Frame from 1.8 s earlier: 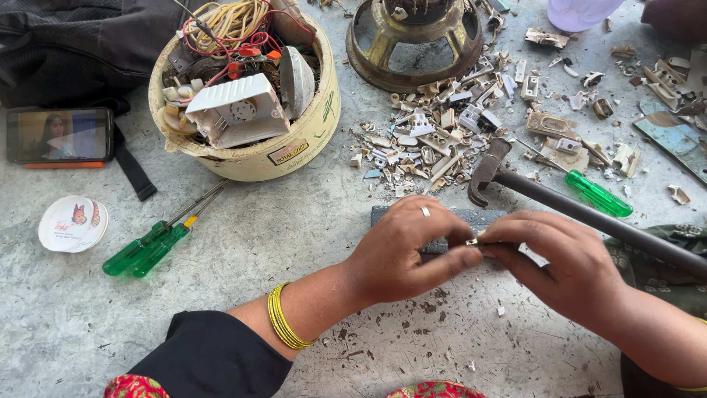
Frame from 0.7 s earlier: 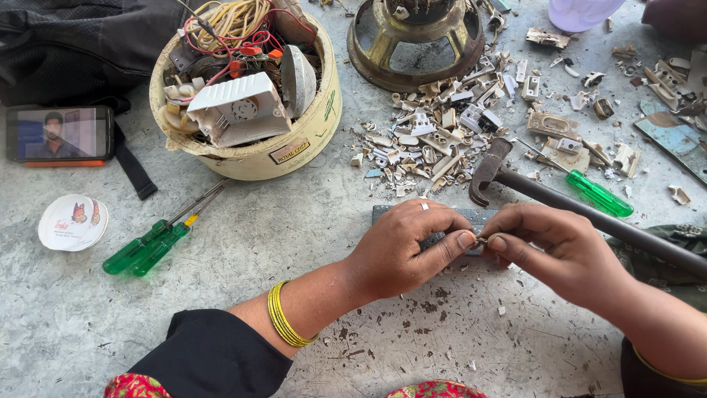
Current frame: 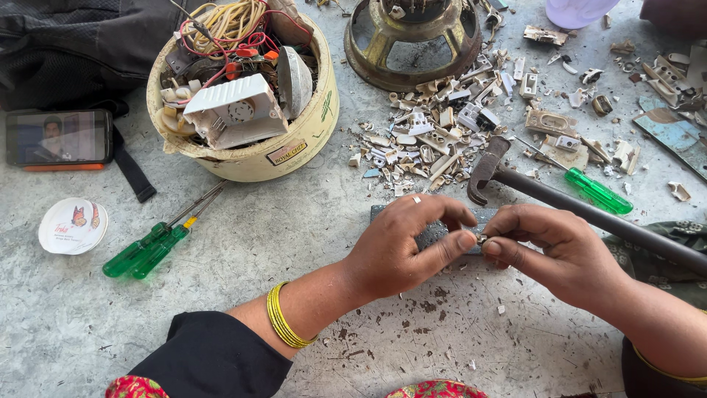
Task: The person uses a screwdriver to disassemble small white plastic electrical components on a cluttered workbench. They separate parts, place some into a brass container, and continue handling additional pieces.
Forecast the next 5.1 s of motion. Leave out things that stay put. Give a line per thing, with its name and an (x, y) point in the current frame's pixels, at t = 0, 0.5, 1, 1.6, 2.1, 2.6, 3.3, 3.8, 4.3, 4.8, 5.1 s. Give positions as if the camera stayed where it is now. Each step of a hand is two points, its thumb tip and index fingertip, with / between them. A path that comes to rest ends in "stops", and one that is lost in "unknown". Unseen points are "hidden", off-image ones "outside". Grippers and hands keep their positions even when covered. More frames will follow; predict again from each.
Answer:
small brass terminal: (482, 238) (479, 238) (481, 237) (481, 238) (481, 240) (484, 242) (485, 251) (488, 256) (484, 252) (482, 256) (484, 258)
left hand: (470, 244)/(467, 227) (470, 243)/(470, 233) (470, 254)/(464, 234) (472, 252)/(472, 236) (474, 253)/(470, 239) (472, 264)/(464, 235) (474, 267)/(475, 240) (477, 269)/(473, 248) (479, 262)/(477, 249) stops
right hand: (493, 253)/(481, 243) (492, 250)/(485, 245) (494, 251)/(488, 249) (495, 252)/(489, 249) (493, 253)/(489, 252) (497, 253)/(492, 254) (489, 273)/(480, 234) (489, 283)/(489, 244) (492, 275)/(490, 245) (491, 279)/(489, 250) (492, 279)/(494, 250)

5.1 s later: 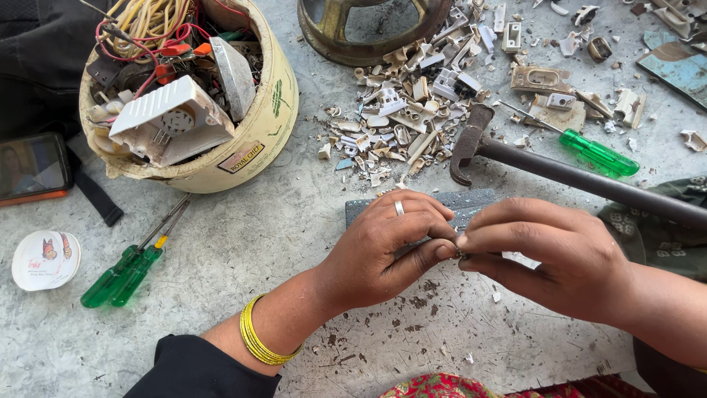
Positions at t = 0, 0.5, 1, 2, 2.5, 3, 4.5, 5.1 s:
small brass terminal: (460, 250) (463, 247) (471, 240) (464, 229) (464, 230) (464, 230) (459, 203) (459, 210)
left hand: (454, 254)/(450, 243) (453, 269)/(449, 240) (450, 263)/(447, 244) (440, 246)/(441, 235) (440, 248)/(440, 237) (439, 264)/(437, 236) (435, 229)/(429, 214) (437, 229)/(433, 212)
right hand: (470, 271)/(467, 242) (476, 267)/(481, 245) (478, 256)/(479, 233) (469, 247)/(470, 228) (467, 246)/(468, 227) (472, 244)/(471, 227) (470, 219)/(457, 193) (472, 220)/(462, 195)

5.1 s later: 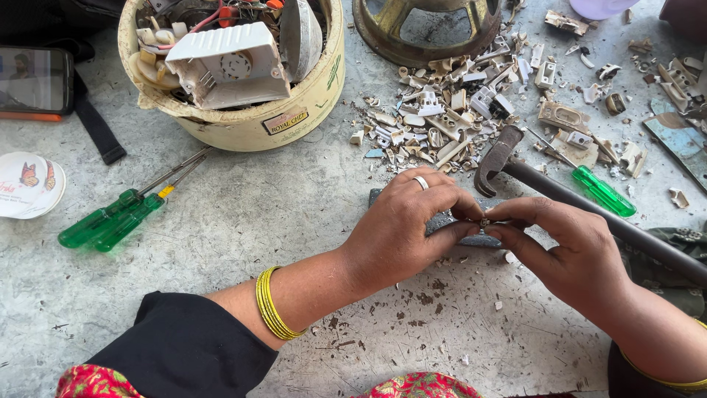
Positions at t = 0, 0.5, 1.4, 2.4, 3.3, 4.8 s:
small brass terminal: (484, 224) (476, 229) (462, 238) (462, 238) (462, 238) (489, 203)
left hand: (475, 235)/(475, 218) (481, 233)/(479, 218) (444, 18)/outside (549, 158)/(553, 146) (445, 20)/outside (512, 217)/(492, 211)
right hand: (497, 236)/(494, 210) (508, 230)/(506, 211) (526, 232)/(530, 213) (556, 188)/(586, 161) (551, 202)/(568, 179) (516, 223)/(516, 198)

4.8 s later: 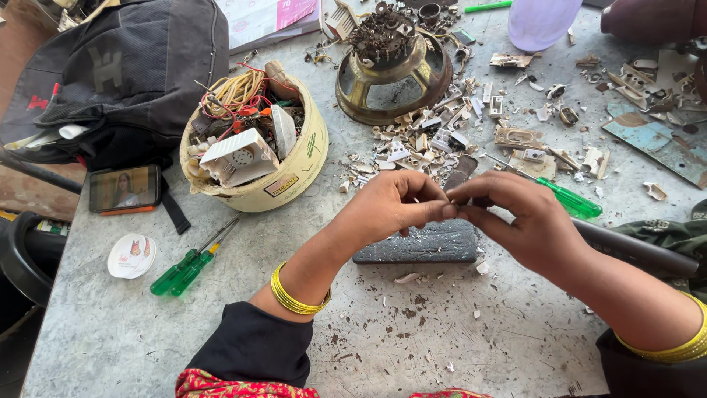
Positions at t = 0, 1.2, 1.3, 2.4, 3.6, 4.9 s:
small brass terminal: (455, 205) (459, 184) (464, 178) hidden hidden hidden
left hand: (451, 211)/(445, 210) (456, 187)/(461, 189) (453, 174)/(455, 176) (388, 68)/(380, 67) (378, 70)/(383, 61) (289, 77)/(285, 78)
right hand: (465, 216)/(456, 195) (474, 197)/(469, 158) (473, 197)/(478, 141) (478, 192)/(486, 136) (479, 194)/(487, 135) (473, 197)/(473, 146)

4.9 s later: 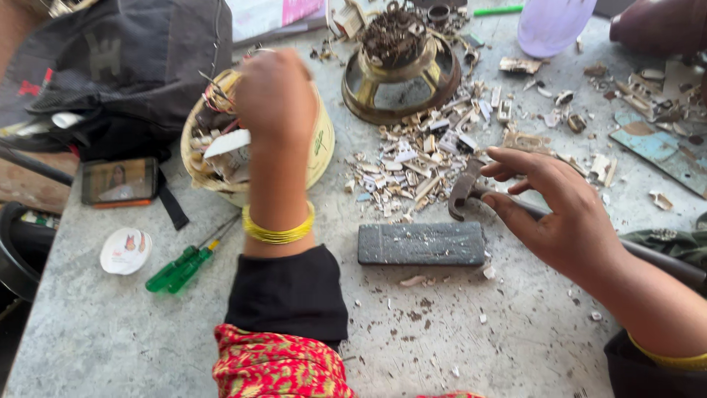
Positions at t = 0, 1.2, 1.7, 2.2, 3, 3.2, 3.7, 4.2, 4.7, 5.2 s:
white plastic switch piece: hidden hidden hidden hidden hidden hidden hidden (438, 125) (400, 221) (395, 232)
left hand: (300, 73)/(296, 74) (430, 137)/(438, 131) (439, 140)/(442, 137) (446, 142)/(441, 141) (275, 78)/(268, 81) (371, 98)/(380, 92) (439, 141)/(440, 134) (454, 133)/(443, 121) (401, 234)/(405, 215) (403, 245)/(391, 228)
right hand: (488, 203)/(491, 152) (504, 214)/(507, 185) (502, 216)/(498, 179) (501, 216)/(499, 180) (498, 215)/(495, 182) (498, 215)/(497, 180) (501, 218)/(496, 180) (501, 218)/(499, 186) (475, 208)/(464, 192) (452, 168)/(456, 151)

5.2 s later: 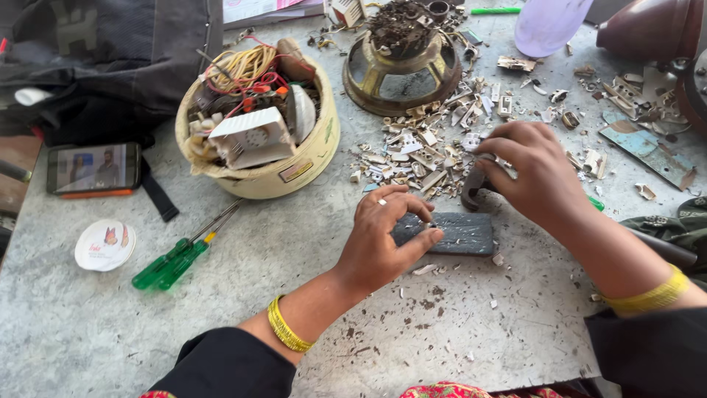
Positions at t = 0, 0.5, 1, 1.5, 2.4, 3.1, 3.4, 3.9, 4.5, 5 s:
white plastic switch piece: (429, 226) (463, 238) stops
tiny metal contact: hidden hidden hidden (423, 197) (451, 166) (426, 39) (427, 39) (445, 23) (447, 45) (449, 46)
left hand: (440, 238)/(426, 222) (420, 206)/(419, 197) (422, 209)/(423, 197) (422, 208)/(422, 196) (414, 198)/(416, 185) (412, 198)/(416, 187) (411, 194)/(416, 186) (412, 197)/(418, 188) (415, 202)/(419, 190) (417, 202)/(421, 192)
right hand: (477, 167)/(479, 152) (472, 152)/(468, 149) (471, 153)/(474, 145) (437, 206)/(430, 190) (451, 174)/(454, 168) (426, 43)/(434, 40) (427, 40)/(431, 36) (453, 27)/(452, 25) (452, 49)/(452, 40) (454, 51)/(454, 44)

